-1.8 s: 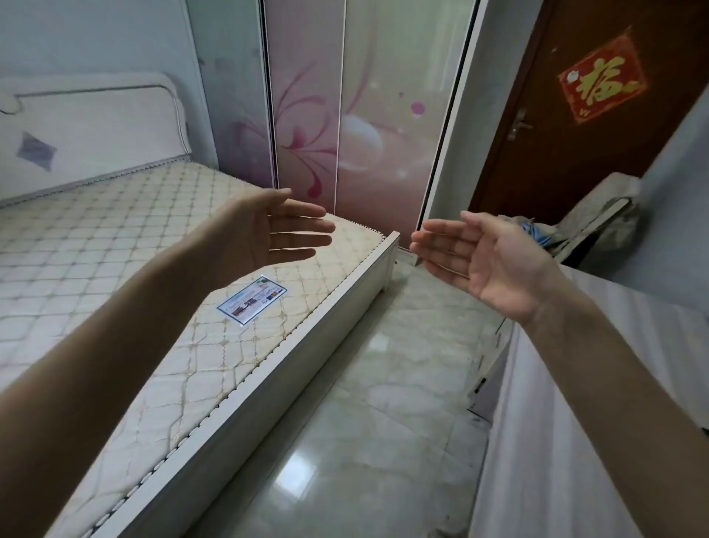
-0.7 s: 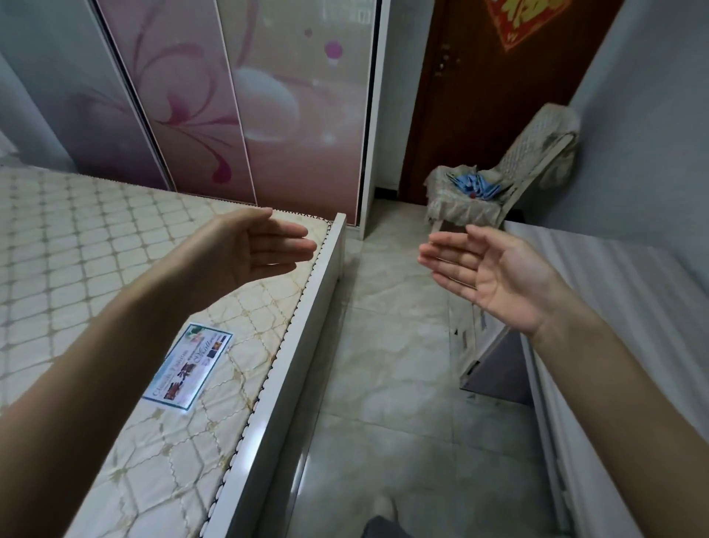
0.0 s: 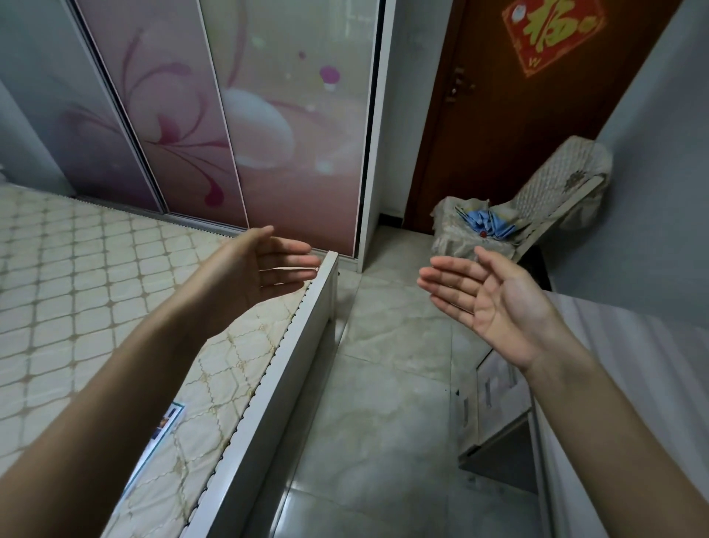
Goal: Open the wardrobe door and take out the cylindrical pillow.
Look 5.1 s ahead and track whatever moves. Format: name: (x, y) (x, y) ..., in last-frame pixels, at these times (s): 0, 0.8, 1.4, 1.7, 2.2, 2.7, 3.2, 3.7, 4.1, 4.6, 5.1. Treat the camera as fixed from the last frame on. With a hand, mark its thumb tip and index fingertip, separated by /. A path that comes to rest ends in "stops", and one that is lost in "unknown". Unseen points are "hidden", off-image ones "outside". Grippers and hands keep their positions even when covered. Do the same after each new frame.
left hand: (273, 232)/(308, 254) (326, 138)/(346, 154) (332, 115)/(349, 126) (347, 103)/(362, 112) (341, 97)/(355, 105) (318, 84)/(330, 92) (292, 86)/(304, 93) (276, 88)/(287, 92) (259, 91)/(269, 96) (204, 74)/(217, 76) (163, 71)/(177, 74)
right hand: (471, 250)/(429, 264) (441, 156)/(414, 162) (422, 127)/(402, 132) (429, 109)/(412, 115) (416, 100)/(402, 105) (382, 86)/(370, 92) (347, 85)/(338, 89) (316, 84)/(312, 89) (297, 81)/(293, 85) (244, 70)/(239, 76) (208, 69)/(202, 74)

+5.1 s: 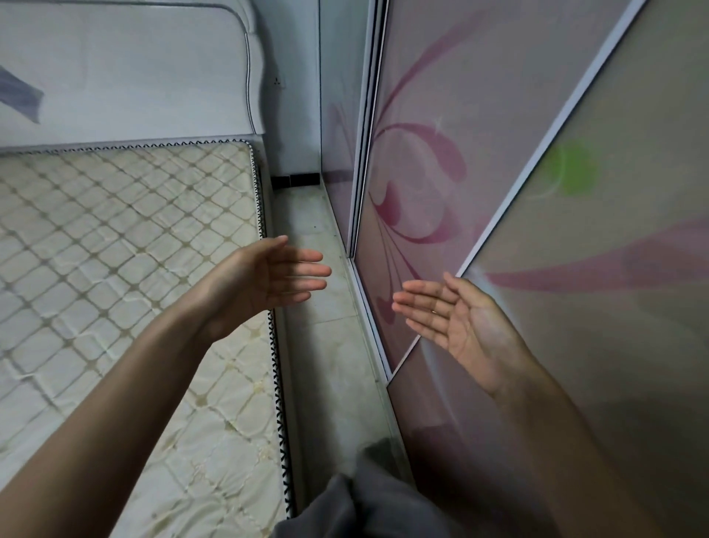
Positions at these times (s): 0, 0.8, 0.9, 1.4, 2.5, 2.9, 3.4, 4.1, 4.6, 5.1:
left hand: (286, 238)/(320, 259) (279, 102)/(303, 120) (275, 86)/(298, 106) (275, 50)/(294, 70) (309, 5)/(323, 22) outside/(351, 6) outside/(373, 0) (382, 19)/(398, 14) (386, 37)/(399, 21) (398, 48)/(414, 28)
right hand: (438, 273)/(399, 283) (386, 112)/(360, 116) (383, 103)/(357, 107) (374, 81)/(348, 77) (377, 29)/(355, 26) (391, 4)/(371, 1) outside outside outside (406, 1)/(408, 6)

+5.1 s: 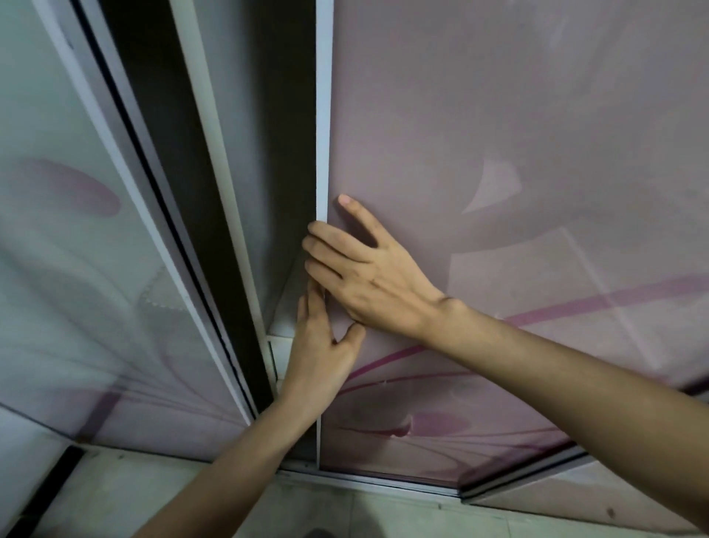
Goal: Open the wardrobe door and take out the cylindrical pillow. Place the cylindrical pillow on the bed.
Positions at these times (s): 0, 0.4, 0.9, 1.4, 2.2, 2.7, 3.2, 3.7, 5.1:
pink sliding wardrobe door: (510, 222) (510, 222) outside outside outside stops
gray cylindrical pillow: hidden hidden (427, 262) (427, 262) (427, 262) (427, 262) (427, 262) (428, 265) outside
left hand: (360, 318)/(327, 266) (456, 338)/(415, 284) (571, 368)/(533, 299) (647, 383)/(605, 306) (521, 304)/(522, 297) (404, 238)/(417, 265) (413, 233)/(416, 237) (429, 267)/(413, 257) outside
right hand: (331, 256)/(318, 254) (446, 272)/(435, 272) (586, 294)/(569, 290) (670, 312)/(638, 304) (605, 295)/(562, 296) (518, 277)/(487, 282) (477, 268)/(462, 277) (429, 272)/(436, 278) outside

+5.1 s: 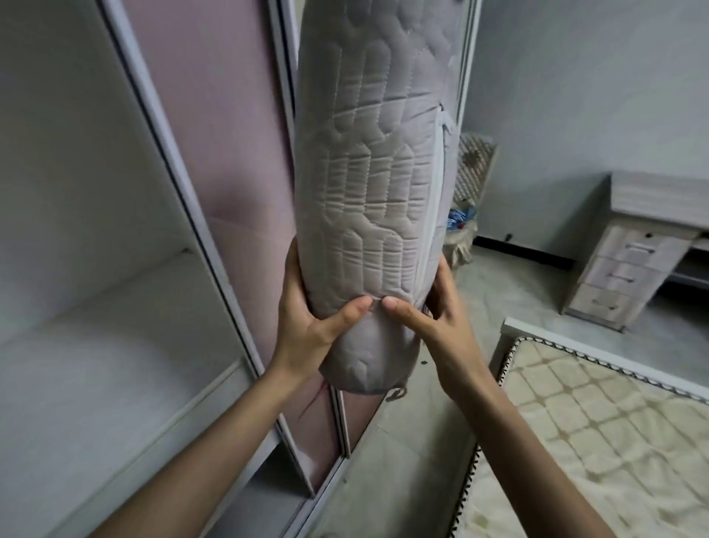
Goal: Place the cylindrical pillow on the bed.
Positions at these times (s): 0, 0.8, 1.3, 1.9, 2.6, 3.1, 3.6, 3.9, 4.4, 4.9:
gray cylindrical pillow: (374, 183) (483, 171) (483, 183) (550, 157) (570, 138) (600, 133) (708, 127) outside outside outside
left hand: (374, 296)/(329, 234) (464, 203)/(455, 187) (470, 201)/(464, 193) (541, 168)/(531, 164) (558, 144)/(552, 145) (586, 139)/(581, 139) (695, 131)/(692, 132) outside outside outside
right hand: (388, 302)/(417, 239) (472, 208)/(497, 195) (474, 198)/(499, 191) (546, 170)/(562, 165) (562, 148)/(576, 147) (589, 145)/(604, 142) (699, 138)/outside outside outside outside

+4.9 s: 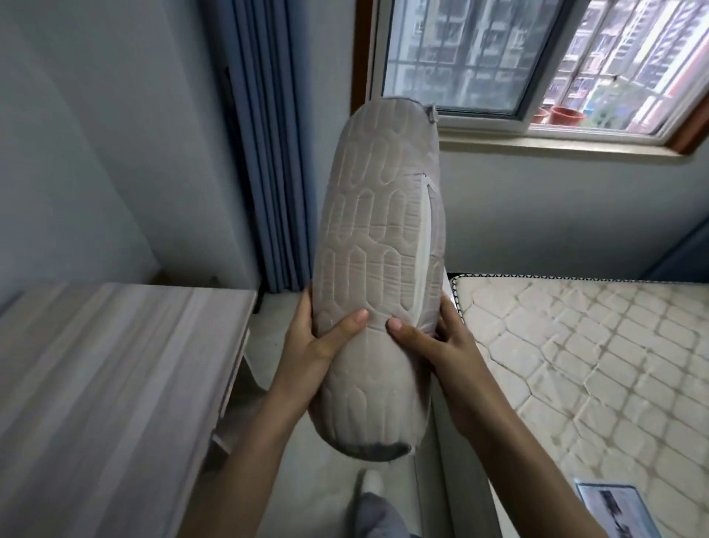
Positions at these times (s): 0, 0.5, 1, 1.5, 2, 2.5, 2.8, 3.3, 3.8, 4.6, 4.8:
gray cylindrical pillow: (378, 277) (439, 173) (440, 127) (450, 93) (502, 78) (544, 82) (541, 85) (556, 92) (635, 86) outside outside
left hand: (366, 316)/(330, 270) (435, 185)/(408, 169) (432, 136)/(418, 131) (438, 101)/(433, 95) (488, 91)/(487, 85) (522, 93)/(528, 93) (518, 91)/(530, 91) (536, 94)/(549, 97) (613, 91)/(622, 94) outside outside
right hand: (388, 330)/(403, 281) (448, 197)/(454, 178) (442, 145)/(451, 135) (445, 110)/(459, 106) (491, 93)/(509, 89) (523, 95)/(543, 93) (518, 97)/(538, 98) (533, 101)/(554, 106) (608, 97)/(631, 100) outside outside

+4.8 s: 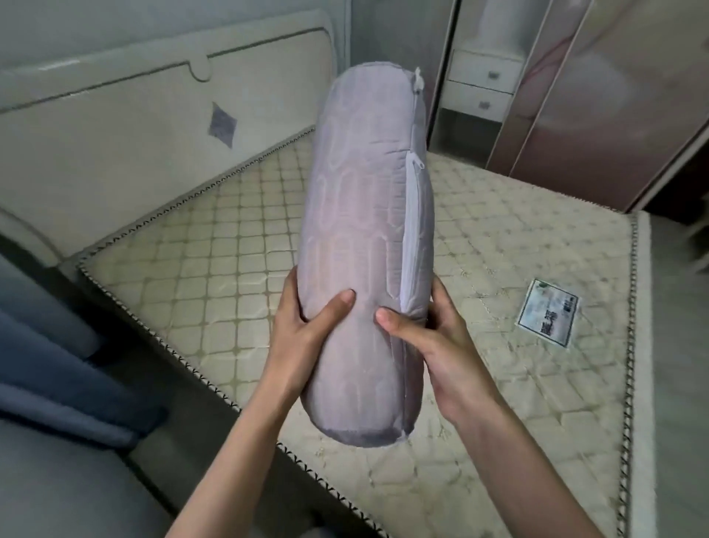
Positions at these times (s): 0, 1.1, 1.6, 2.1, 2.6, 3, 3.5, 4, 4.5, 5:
gray cylindrical pillow: (366, 253) (226, 179) (54, 159) (5, 99) (31, 77) (70, 90) (113, 115) (130, 162) (144, 203) (150, 220)
left hand: (349, 299)/(327, 266) (201, 204)/(202, 190) (32, 190)/(46, 177) outside (25, 109)/(18, 98) (60, 115)/(62, 115) (96, 132)/(99, 128) (115, 170)/(118, 161) (130, 205)/(140, 205) (138, 227)/(145, 222)
right hand: (373, 322)/(392, 274) (215, 217)/(246, 187) (48, 198)/(85, 167) (15, 136)/(36, 109) (39, 116)/(59, 94) (70, 122)/(89, 103) (100, 139)/(125, 131) (114, 178)/(140, 172) (125, 212)/(151, 212) (132, 226)/(159, 225)

